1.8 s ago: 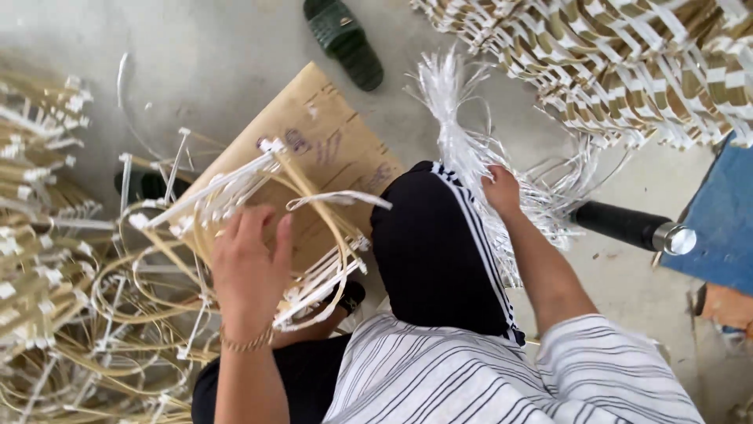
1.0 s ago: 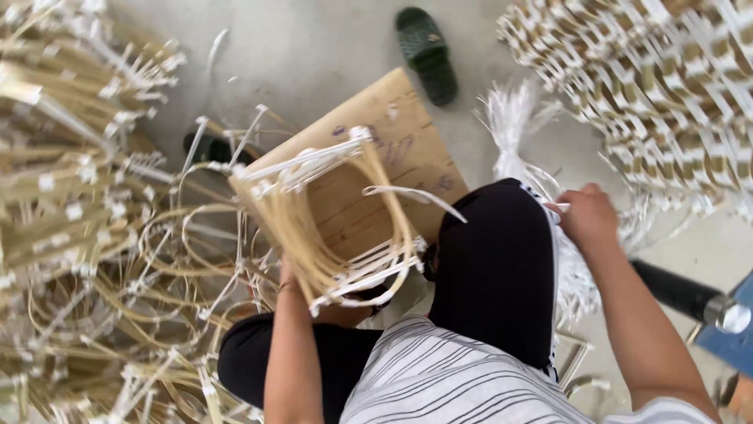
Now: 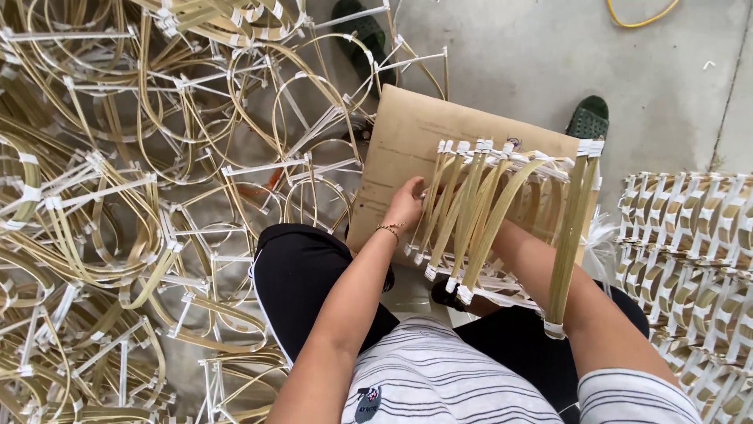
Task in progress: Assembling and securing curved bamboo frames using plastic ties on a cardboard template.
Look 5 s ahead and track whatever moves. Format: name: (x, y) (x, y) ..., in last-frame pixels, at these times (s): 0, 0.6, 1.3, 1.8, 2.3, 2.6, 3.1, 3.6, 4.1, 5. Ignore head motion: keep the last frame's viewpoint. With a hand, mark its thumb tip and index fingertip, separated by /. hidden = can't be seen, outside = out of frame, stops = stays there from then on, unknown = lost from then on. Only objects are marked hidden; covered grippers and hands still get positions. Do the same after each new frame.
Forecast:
bundle of nested bamboo frames: (504, 224) (503, 214) (508, 238) (511, 248) (516, 261) (525, 269) (532, 298) stops
white plastic tie: (453, 253) (380, 185) (482, 246) (445, 213) (441, 241) (459, 241) (450, 221) (446, 216) (449, 221) (433, 213)
left hand: (418, 196)/(419, 188) (343, 173)/(333, 175) (444, 252)/(459, 248) (447, 230)/(443, 226) (449, 245)/(451, 220) (454, 234)/(452, 230) (441, 218)/(443, 219) (411, 203)/(420, 209) (453, 229)/(456, 219) (441, 206)/(445, 200)
right hand: (444, 199)/(449, 196) (454, 206)/(451, 197) (519, 263)/(508, 266) (446, 224)/(440, 215) (459, 238)/(455, 240) (462, 239)/(469, 230) (467, 244)/(464, 234) (473, 221)/(461, 229) (469, 225)/(461, 220) (450, 222)/(442, 218)

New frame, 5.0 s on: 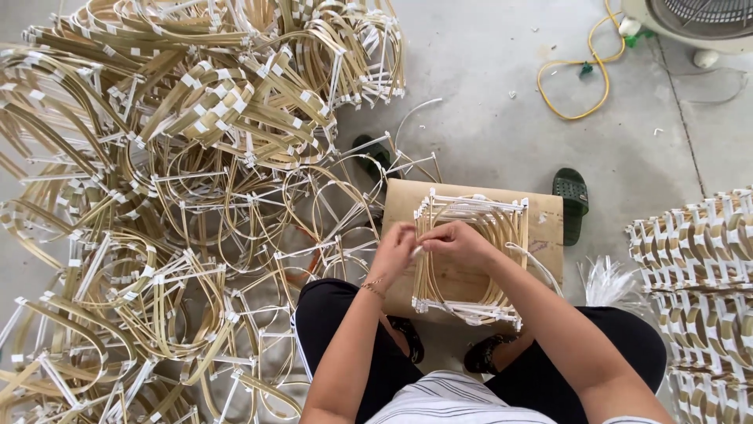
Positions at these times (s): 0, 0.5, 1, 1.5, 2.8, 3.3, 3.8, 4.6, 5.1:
bundle of nested bamboo frames: (468, 257) (468, 257) (468, 257) (468, 257) outside hidden hidden hidden hidden
brown cardboard work board: (473, 253) (473, 253) (473, 253) (473, 253) (473, 253) (473, 253) (469, 216) (457, 196) (462, 199)
left hand: (418, 235)/(422, 231) (422, 244)/(420, 241) (418, 238)/(417, 240) (394, 252)/(397, 247) (393, 247)/(393, 245) (429, 264)/(422, 256) (449, 265)/(440, 254) (423, 272)/(410, 261) (315, 236)/(305, 224)
right hand: (427, 246)/(422, 245) (424, 246)/(424, 238) (432, 239)/(430, 234) (503, 253)/(515, 230) outside (622, 254)/(632, 238) (488, 314)/(483, 300) (458, 342)/(449, 338) (439, 309)/(429, 303)

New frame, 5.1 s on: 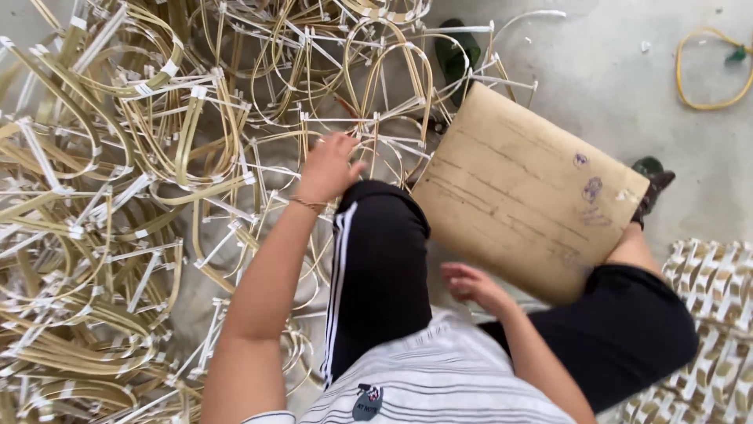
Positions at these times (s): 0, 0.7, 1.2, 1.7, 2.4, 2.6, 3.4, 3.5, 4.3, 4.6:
tangled bunch of bamboo frames: (382, 100) (382, 100) (333, 84) (240, 111) (273, 107) (273, 107) hidden hidden hidden hidden
U-shaped bamboo frame with white tie: hidden hidden hidden hidden (446, 82) (440, 72) (260, 141) (257, 134) (290, 115) (295, 125)
left hand: (368, 160)/(364, 139) (403, 127)/(399, 98) (341, 137)/(332, 134) (294, 140)/(291, 138) (435, 119)/(436, 115) (424, 112)/(425, 114) (249, 208)/(240, 198) (247, 208)/(236, 201) (287, 190)/(276, 186) (307, 202)/(283, 187)
right hand: (451, 286)/(442, 273) (456, 314)/(454, 307) (458, 294)/(455, 287) (455, 285)/(453, 278) (451, 287)/(445, 285) (454, 283)/(449, 279) (451, 265)/(448, 258) (451, 262)/(449, 255) (444, 279)/(443, 272) (456, 322)/(450, 313)

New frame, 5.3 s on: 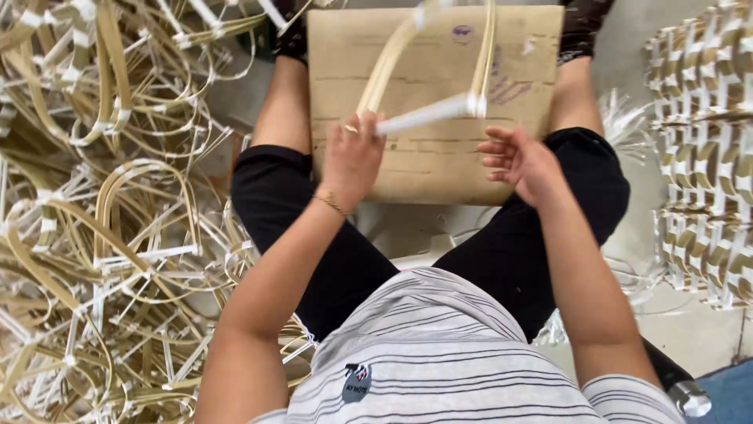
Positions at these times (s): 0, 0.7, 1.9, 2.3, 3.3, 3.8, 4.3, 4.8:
U-shaped bamboo frame with white tie: (429, 61) (422, 100) (423, 119) stops
U-shaped bamboo frame with white tie: hidden hidden hidden (250, 242) (369, 141) (404, 157) (423, 106) (435, 126)
left hand: (371, 153)/(369, 141) (369, 132)/(365, 107) (278, 144)/(264, 143) (274, 232)/(266, 237) (383, 232)/(385, 223) (358, 161)/(343, 132) (370, 115)/(360, 93) (361, 122)/(376, 105)
right hand: (514, 129)/(488, 136) (456, 149)/(466, 127) (469, 153)/(487, 122) (455, 149)/(458, 132) (474, 143)/(443, 141) (470, 161)/(454, 151) (469, 140)/(494, 100) (504, 100)/(488, 91)

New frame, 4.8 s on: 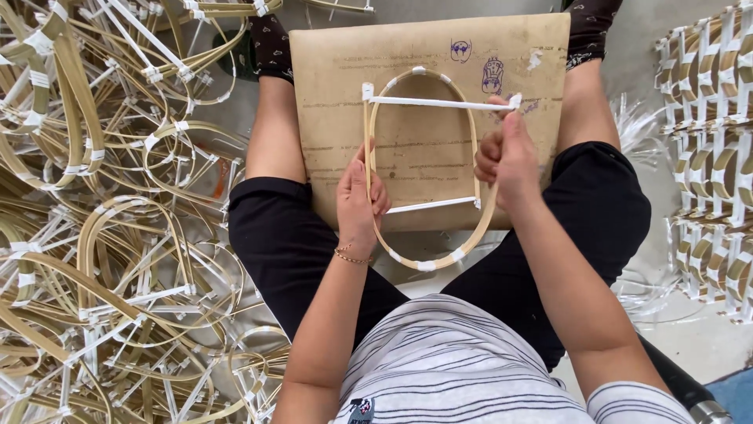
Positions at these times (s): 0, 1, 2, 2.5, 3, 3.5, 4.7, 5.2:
U-shaped bamboo frame with white tie: (435, 174) (419, 139) (410, 150) stops
U-shaped bamboo frame with white tie: hidden hidden hidden (154, 178) (389, 162) (417, 156) (421, 147) (416, 159)
left hand: (356, 163)/(370, 141) (368, 140)/(359, 113) (170, 163)/(114, 156) (142, 207)/(118, 190) (335, 198)/(337, 177) (339, 187)/(360, 166) (330, 201)/(336, 208) (358, 201)/(371, 203)
right hand: (507, 123)/(488, 111) (466, 143)/(489, 102) (492, 147)/(514, 107) (444, 169)/(454, 123) (437, 197)/(453, 161) (477, 187)/(496, 144) (500, 183)/(507, 146) (483, 178)/(489, 143)

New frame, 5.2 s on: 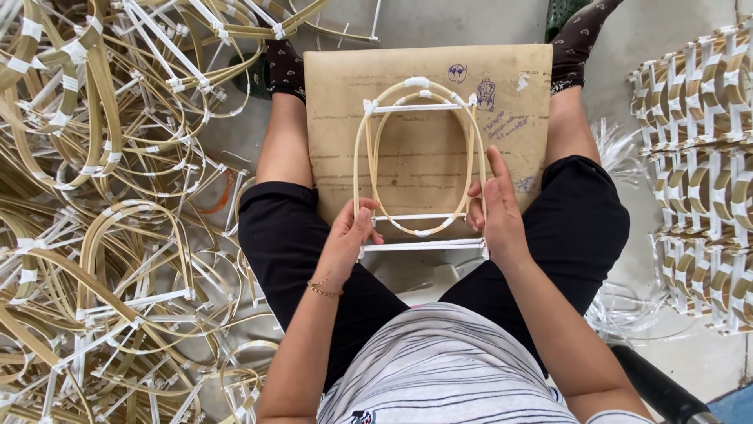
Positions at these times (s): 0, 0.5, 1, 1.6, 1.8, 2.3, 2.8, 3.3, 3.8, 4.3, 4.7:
U-shaped bamboo frame with white tie: (424, 159) (426, 155) (423, 158) (421, 148) (421, 148) (421, 148) (421, 148) (432, 145) (434, 137) stops
U-shaped bamboo frame with white tie: (420, 165) (423, 161) (422, 163) (419, 145) (419, 145) (419, 145) (419, 145) (433, 150) (437, 134) stops
U-shaped bamboo frame with white tie: (420, 167) (426, 150) (425, 155) (422, 143) (422, 143) (422, 143) (422, 143) (433, 141) (435, 132) stops
U-shaped bamboo frame with white tie: (30, 294) (30, 294) (30, 294) (30, 294) (30, 294) (137, 233) (436, 159) (434, 147) (439, 130) stops
U-shaped bamboo frame with white tie: (133, 253) (133, 253) (133, 253) (133, 253) (133, 253) (133, 253) (133, 253) (133, 253) (133, 253) (131, 263) (330, 140)
left hand: (362, 207)/(375, 210) (376, 178)/(365, 153) (376, 178)/(361, 152) (197, 241)/(176, 241) (157, 235)/(126, 237) (185, 277)/(169, 287) (379, 202)/(334, 156) (382, 162)/(368, 136) (319, 167)/(285, 146) (180, 265)/(181, 270) (241, 224)/(271, 242)
right hand: (484, 187)/(491, 156) (473, 174)/(487, 141) (468, 177)/(481, 148) (475, 174)/(482, 151) (479, 174)/(482, 153) (366, 253)/(369, 207) (489, 170)/(478, 155) (478, 159)/(497, 125) (491, 150)/(509, 118) (464, 171)/(474, 137) (427, 185)/(402, 167)

